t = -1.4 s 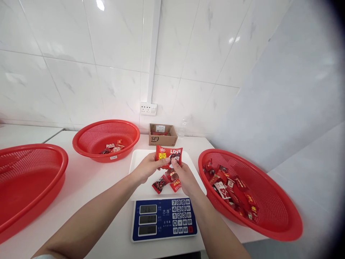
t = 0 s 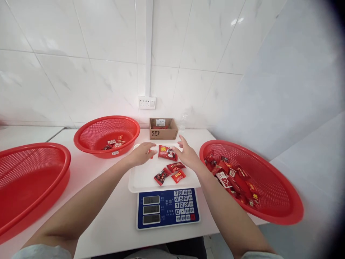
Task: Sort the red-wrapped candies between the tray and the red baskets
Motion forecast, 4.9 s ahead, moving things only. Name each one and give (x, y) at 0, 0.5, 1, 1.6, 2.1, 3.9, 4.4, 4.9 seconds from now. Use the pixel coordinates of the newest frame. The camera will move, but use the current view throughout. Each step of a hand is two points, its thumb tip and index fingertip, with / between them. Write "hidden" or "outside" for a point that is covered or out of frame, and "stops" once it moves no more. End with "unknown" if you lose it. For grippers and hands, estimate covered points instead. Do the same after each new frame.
red plastic basket: (26, 186) (26, 186) (26, 186) (26, 186) (26, 186) (46, 205) (71, 177) (91, 156)
red plastic basket with white label: (107, 136) (107, 136) (107, 136) (107, 136) (107, 136) (107, 136) (76, 143) (19, 155)
red and black candy: (161, 176) (161, 173) (161, 172) (164, 170) hidden (157, 175) stops
dark red candy with lettering: (175, 167) (171, 170) (171, 169) (172, 168) (169, 171) (172, 173) stops
left hand: (159, 151)/(158, 147) (164, 180)/(164, 164) (161, 182)/(161, 160) (165, 180)/(169, 177) (160, 178)/(165, 176) (84, 153)/(78, 153) unknown
right hand: (172, 147)/(174, 138) (170, 179)/(165, 167) (165, 165)/(163, 154) (172, 178)/(167, 172) (176, 179)/(169, 172) unknown

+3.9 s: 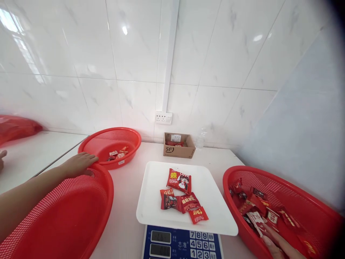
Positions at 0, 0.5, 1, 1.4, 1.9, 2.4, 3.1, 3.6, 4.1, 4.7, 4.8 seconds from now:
red plastic basket: (57, 219) (83, 192) (103, 172) stops
red plastic basket with white label: (111, 147) (85, 154) (46, 165) stops
red and black candy: (170, 202) (170, 202) (170, 202) (170, 202) (166, 199) (125, 177) stops
dark red candy with lettering: (188, 202) (188, 202) (188, 202) (188, 202) (185, 201) (185, 201) (188, 201) (182, 206) (178, 210) (167, 200) (149, 179)
orange-red candy with yellow lettering: (198, 214) (198, 214) (198, 214) (198, 214) (194, 216) (194, 215) (199, 217) (197, 218) (197, 218) (192, 211) (192, 212)

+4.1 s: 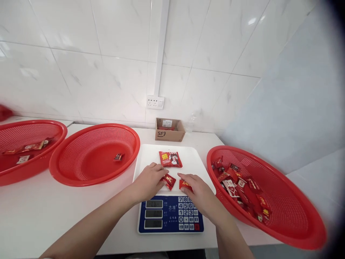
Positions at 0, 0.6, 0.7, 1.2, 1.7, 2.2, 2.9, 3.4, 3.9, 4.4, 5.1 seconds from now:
large red LOVE snack packet: (170, 159) (170, 159) (170, 159) (170, 159) (170, 159) (169, 159) (169, 164) (175, 170) (171, 169) (176, 171) (168, 176)
dark red candy with lettering: (169, 181) (160, 173) (143, 157) (99, 163) stops
orange-red candy with yellow lettering: (185, 185) (181, 180) (181, 181) (172, 179) (164, 184) (140, 174) (115, 164) stops
left hand: (165, 180)/(170, 176) (155, 175)/(159, 177) (141, 161)/(144, 162) (171, 179)/(168, 181) (169, 181)/(165, 192) (126, 149)/(120, 138) (168, 164)/(159, 146) (175, 174)/(168, 156) (173, 171)/(164, 156) (173, 175)/(177, 177) (168, 170)/(165, 173)
right hand: (184, 185)/(176, 173) (182, 184)/(174, 173) (183, 184)/(174, 173) (174, 184)/(170, 167) (167, 182)/(170, 196) (171, 166)/(170, 154) (175, 171)/(178, 153) (178, 170)/(175, 170) (177, 172)/(171, 177) (178, 176)/(177, 187) (169, 184)/(165, 183)

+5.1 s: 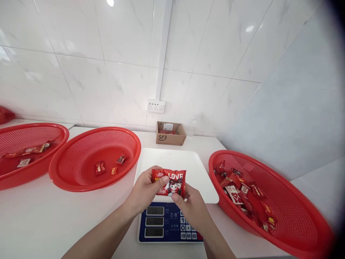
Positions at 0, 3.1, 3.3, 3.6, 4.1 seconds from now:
large red LOVE snack packet: (169, 182) (98, 166) stops
red and black cartoon candy: hidden hidden (213, 163) (177, 171) (176, 170)
right hand: (171, 191)/(167, 189) (236, 180)/(227, 174) (218, 167)/(211, 161) (184, 167)/(177, 157) (180, 174)/(174, 170)

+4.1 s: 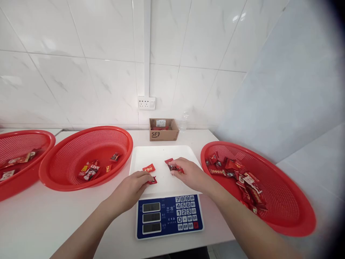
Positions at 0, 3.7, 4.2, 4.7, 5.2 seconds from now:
red and black cartoon candy: (171, 165) (164, 169) stops
right hand: (173, 170)/(167, 166) (228, 173)/(226, 168) (215, 172)/(214, 168) (221, 166)/(222, 166) (180, 167)/(182, 166)

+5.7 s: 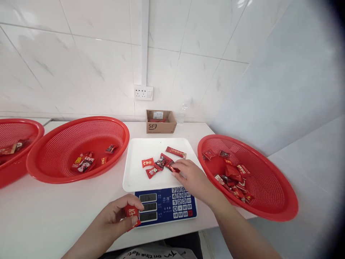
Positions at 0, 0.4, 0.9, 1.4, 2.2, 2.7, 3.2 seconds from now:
red square candy with gold characters: (133, 214) (138, 210) (145, 214) (149, 216) (218, 182) stops
dark red and brown candy: (171, 165) (165, 174) (167, 174) (167, 174) (167, 174) (171, 173) (168, 165)
long red candy bar: (176, 152) (176, 152) (174, 151) (174, 165) (174, 165) (175, 164) (173, 155)
left hand: (139, 214)/(142, 211) (146, 213)/(148, 202) (153, 218)/(156, 210) (157, 225)/(155, 199) (153, 176)/(158, 171) (178, 181)/(178, 164) (170, 161)/(168, 146)
right hand: (173, 171)/(169, 168) (170, 174)/(163, 171) (174, 162)/(175, 152) (164, 198)/(160, 190) (220, 174)/(216, 172) stops

